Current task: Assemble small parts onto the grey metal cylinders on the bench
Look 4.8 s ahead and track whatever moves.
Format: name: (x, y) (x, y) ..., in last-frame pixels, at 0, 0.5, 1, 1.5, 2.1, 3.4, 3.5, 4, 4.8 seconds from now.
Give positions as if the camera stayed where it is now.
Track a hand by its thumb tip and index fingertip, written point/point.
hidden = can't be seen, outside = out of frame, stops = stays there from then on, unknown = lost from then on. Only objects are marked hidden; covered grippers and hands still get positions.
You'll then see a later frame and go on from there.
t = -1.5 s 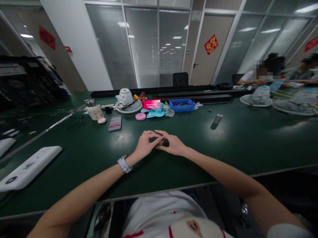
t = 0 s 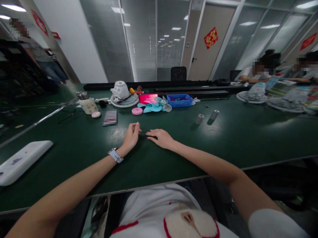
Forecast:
grey metal cylinder: (199, 119) (199, 119) (199, 119) (184, 118) (156, 134) (200, 119) stops
left hand: (138, 123)/(139, 126) (140, 125)/(140, 127) (142, 125)/(141, 127) (148, 128)/(148, 126) (155, 128)/(155, 126) (141, 128)/(142, 129) stops
right hand: (147, 139)/(143, 136) (198, 110)/(196, 108) (201, 114)/(200, 112) (180, 122)/(182, 113) (153, 142)/(152, 125) (152, 138)/(146, 134) (148, 143)/(141, 141) (195, 111)/(190, 108) (202, 114)/(199, 112)

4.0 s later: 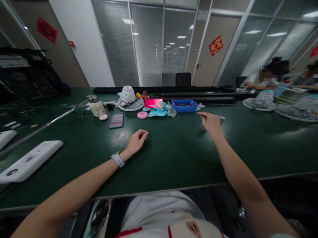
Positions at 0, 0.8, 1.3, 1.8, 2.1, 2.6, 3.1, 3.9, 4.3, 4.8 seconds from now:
grey metal cylinder: (206, 125) (206, 125) (206, 124) (162, 138) (163, 139) (162, 138) (194, 118) (207, 126) stops
left hand: (147, 133)/(148, 134) (148, 133)/(148, 134) (148, 134)/(148, 135) (161, 140)/(162, 133) (162, 137)/(163, 136) (154, 129)/(154, 130) (149, 133)/(147, 129) (145, 129)/(139, 127) stops
right hand: (201, 117)/(196, 114) (208, 120)/(204, 118) (200, 125)/(203, 120) (160, 144)/(157, 128) (159, 145)/(156, 130) (159, 145)/(157, 131) (188, 123)/(189, 118) (152, 143)/(152, 137) (167, 129)/(166, 129) (209, 120)/(209, 120)

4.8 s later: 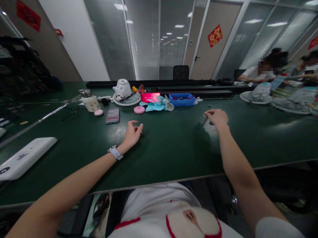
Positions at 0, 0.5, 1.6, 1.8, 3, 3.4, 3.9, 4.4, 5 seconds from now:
grey metal cylinder: (204, 120) (204, 120) (202, 116) (165, 127) (203, 117) (202, 117) (202, 117) (202, 117) (204, 116)
left hand: (143, 125)/(138, 123) (143, 125)/(138, 123) (146, 127)/(144, 125) (153, 132)/(154, 126) (144, 126)/(144, 125) stops
right hand: (206, 113)/(207, 113) (207, 114)/(208, 114) (195, 119)/(200, 118) (163, 132)/(165, 128) (198, 117)/(202, 117) (156, 137)/(149, 132) (180, 119)/(173, 116) (205, 112)/(201, 107) (199, 117)/(203, 112)

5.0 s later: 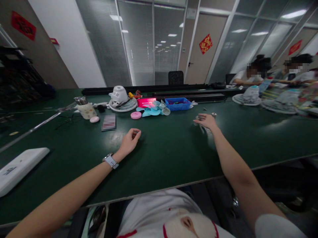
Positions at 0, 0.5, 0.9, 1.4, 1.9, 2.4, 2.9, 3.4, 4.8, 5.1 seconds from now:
grey metal cylinder: (200, 119) (157, 137) (156, 140) (157, 136) (198, 119) (196, 120) (196, 120) (196, 120) (158, 134) hidden
left hand: (141, 133)/(140, 132) (151, 138)/(153, 133) (156, 137)/(156, 136) (148, 141)/(147, 140) (138, 131)/(136, 130) (138, 132)/(137, 130) (139, 132)/(138, 130) (139, 133)/(138, 131) (147, 138)/(147, 139) (146, 137)/(146, 135)
right hand: (195, 121)/(198, 115) (156, 143)/(154, 136) (152, 146)/(152, 140) (155, 141)/(154, 134) (193, 120)/(197, 119) (147, 143)/(142, 143) (199, 113)/(197, 111) (198, 115)/(197, 114) (157, 137)/(157, 131) unknown

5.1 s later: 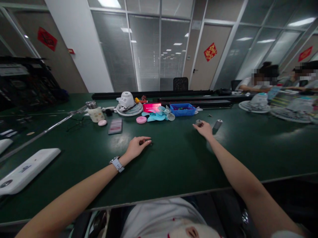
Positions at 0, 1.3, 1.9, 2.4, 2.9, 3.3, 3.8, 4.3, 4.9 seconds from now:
grey metal cylinder: hidden (200, 126) (200, 126) (200, 126) (191, 124) (159, 144) (158, 144) (178, 135) (200, 126)
left hand: (150, 141)/(151, 139) (146, 138)/(146, 137) (146, 138)/(146, 137) (146, 138)/(146, 137) (152, 139)/(152, 137) (158, 141)/(159, 140) (156, 137)/(157, 138) (149, 137)/(150, 137) (142, 134)/(142, 134)

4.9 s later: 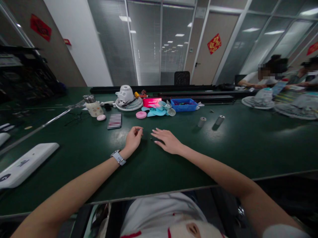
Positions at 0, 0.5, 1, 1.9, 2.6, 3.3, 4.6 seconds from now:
grey metal cylinder: (202, 122) (202, 122) (202, 122) (195, 119) (158, 141) (205, 122) (203, 123)
left hand: (142, 129)/(142, 129) (143, 131)/(143, 129) (144, 131)/(143, 130) (149, 133)/(148, 130) (154, 133)/(155, 132) (145, 131)/(140, 127) (144, 133)/(139, 128)
right hand: (158, 141)/(152, 134) (159, 140)/(155, 139) (205, 117)/(203, 114) (188, 123)/(192, 117) (155, 149)/(155, 130) (201, 124)/(207, 115) (206, 117)/(202, 115)

